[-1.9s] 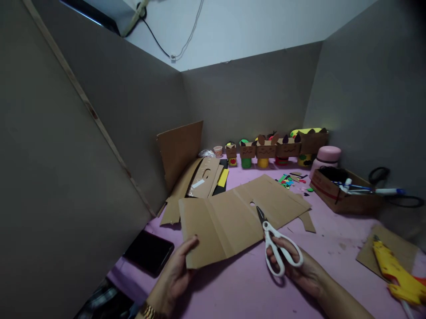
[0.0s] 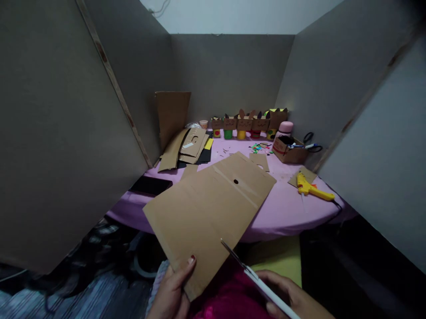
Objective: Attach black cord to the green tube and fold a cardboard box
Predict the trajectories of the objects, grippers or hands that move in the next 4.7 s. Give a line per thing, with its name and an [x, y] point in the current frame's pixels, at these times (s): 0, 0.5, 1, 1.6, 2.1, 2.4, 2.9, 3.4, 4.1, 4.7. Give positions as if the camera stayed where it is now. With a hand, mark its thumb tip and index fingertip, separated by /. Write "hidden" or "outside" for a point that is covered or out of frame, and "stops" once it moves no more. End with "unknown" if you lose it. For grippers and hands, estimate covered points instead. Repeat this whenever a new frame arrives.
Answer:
large cardboard sheet with a round hole: [208, 213] [206, 216] [207, 215] [207, 216] [207, 217] [207, 216] [206, 216] [206, 217] [206, 221] [208, 222]
white-handled scissors: [253, 276] [254, 272] [253, 274] [251, 274] [250, 274] [249, 275] [248, 276] [246, 277] [247, 271] [246, 269]
left hand: [200, 259]/[191, 243] [199, 262]/[190, 244] [199, 260]/[191, 244] [198, 262]/[190, 246] [198, 262]/[189, 245] [196, 262]/[188, 244] [197, 264]/[188, 246] [197, 264]/[187, 244] [196, 265]/[188, 243] [197, 268]/[190, 246]
right hand: [267, 312]/[249, 278] [263, 301]/[248, 273] [263, 305]/[246, 274] [260, 303]/[245, 273] [257, 304]/[244, 273] [257, 305]/[242, 274] [257, 308]/[241, 273] [257, 310]/[240, 274] [255, 298]/[240, 275] [256, 295]/[239, 278]

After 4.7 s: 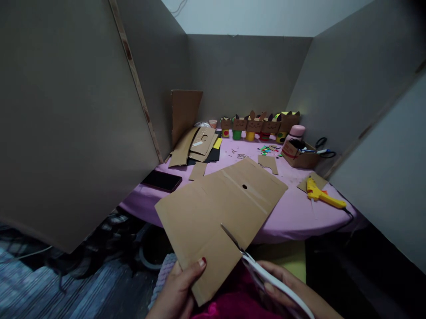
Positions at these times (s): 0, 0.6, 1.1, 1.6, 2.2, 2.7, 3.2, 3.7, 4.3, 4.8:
white-handled scissors: [256, 266] [257, 270] [258, 266] [261, 262] [264, 266] [263, 266] [267, 268] [266, 262] stops
left hand: [209, 260]/[199, 240] [211, 264]/[204, 243] [200, 242]/[195, 228] [200, 242]/[195, 230] [201, 244]/[198, 229] [203, 240]/[195, 224] [206, 246]/[203, 231] [205, 247]/[205, 233] [200, 238]/[197, 227] [200, 240]/[198, 227]
right hand: [266, 291]/[248, 274] [266, 296]/[246, 274] [268, 293]/[250, 269] [274, 288]/[254, 277] [274, 297]/[255, 270] [277, 307]/[253, 271] [272, 293]/[247, 265] [263, 280]/[247, 271] [266, 280]/[253, 277] [270, 285]/[251, 269]

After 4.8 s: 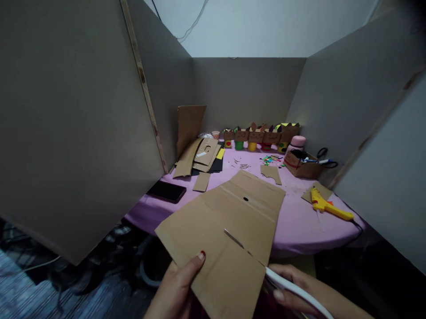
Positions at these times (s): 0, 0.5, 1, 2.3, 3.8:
white-handled scissors: [276, 276] [277, 274] [279, 274] [278, 276] [282, 267]
left hand: [206, 251]/[204, 239] [209, 253]/[205, 242] [206, 250]/[201, 238] [205, 252]/[200, 239] [189, 190]/[203, 201]
right hand: [279, 301]/[258, 284] [280, 300]/[267, 296] [281, 298]/[277, 298] [273, 297]/[261, 295] [274, 283]/[266, 284]

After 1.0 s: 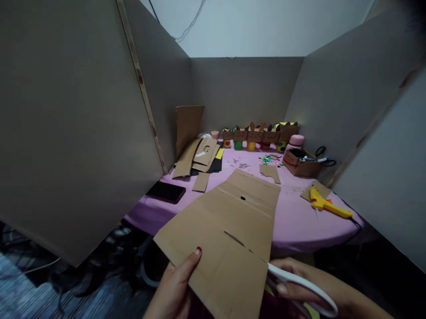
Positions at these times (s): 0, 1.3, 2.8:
left hand: [206, 250]/[201, 237] [205, 251]/[200, 239] [188, 191]/[202, 201]
right hand: [280, 296]/[276, 296] [272, 295]/[260, 293] [273, 281]/[266, 282]

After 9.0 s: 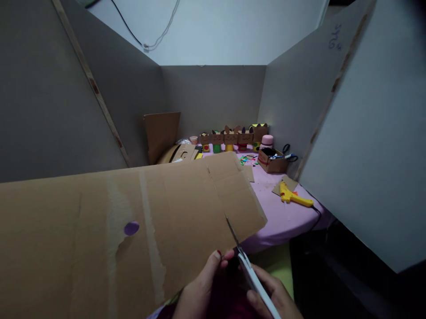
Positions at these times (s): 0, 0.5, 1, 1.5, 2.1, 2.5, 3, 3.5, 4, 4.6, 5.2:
large cardboard sheet with a round hole: [134, 232] [135, 234] [134, 234] [135, 231] [132, 233] [130, 234] [133, 232] [132, 233] [130, 236] [137, 202] [166, 198]
white-handled scissors: [247, 265] [246, 264] [247, 261] [245, 260] [244, 256] [242, 254] [238, 254] [234, 254] [234, 252] [268, 244] [260, 240]
rectangular cardboard strip: hidden hidden hidden hidden hidden hidden hidden [231, 210] [237, 223] [235, 226] [233, 230]
right hand: [250, 295]/[237, 267] [250, 289]/[235, 260] [250, 282]/[231, 261] [251, 284]/[235, 265] [241, 270]/[232, 265] [237, 265]/[228, 264] [231, 263]/[222, 263] [228, 261]/[221, 265] [231, 255]/[222, 258] [257, 248]/[263, 236] [246, 250]/[252, 238]

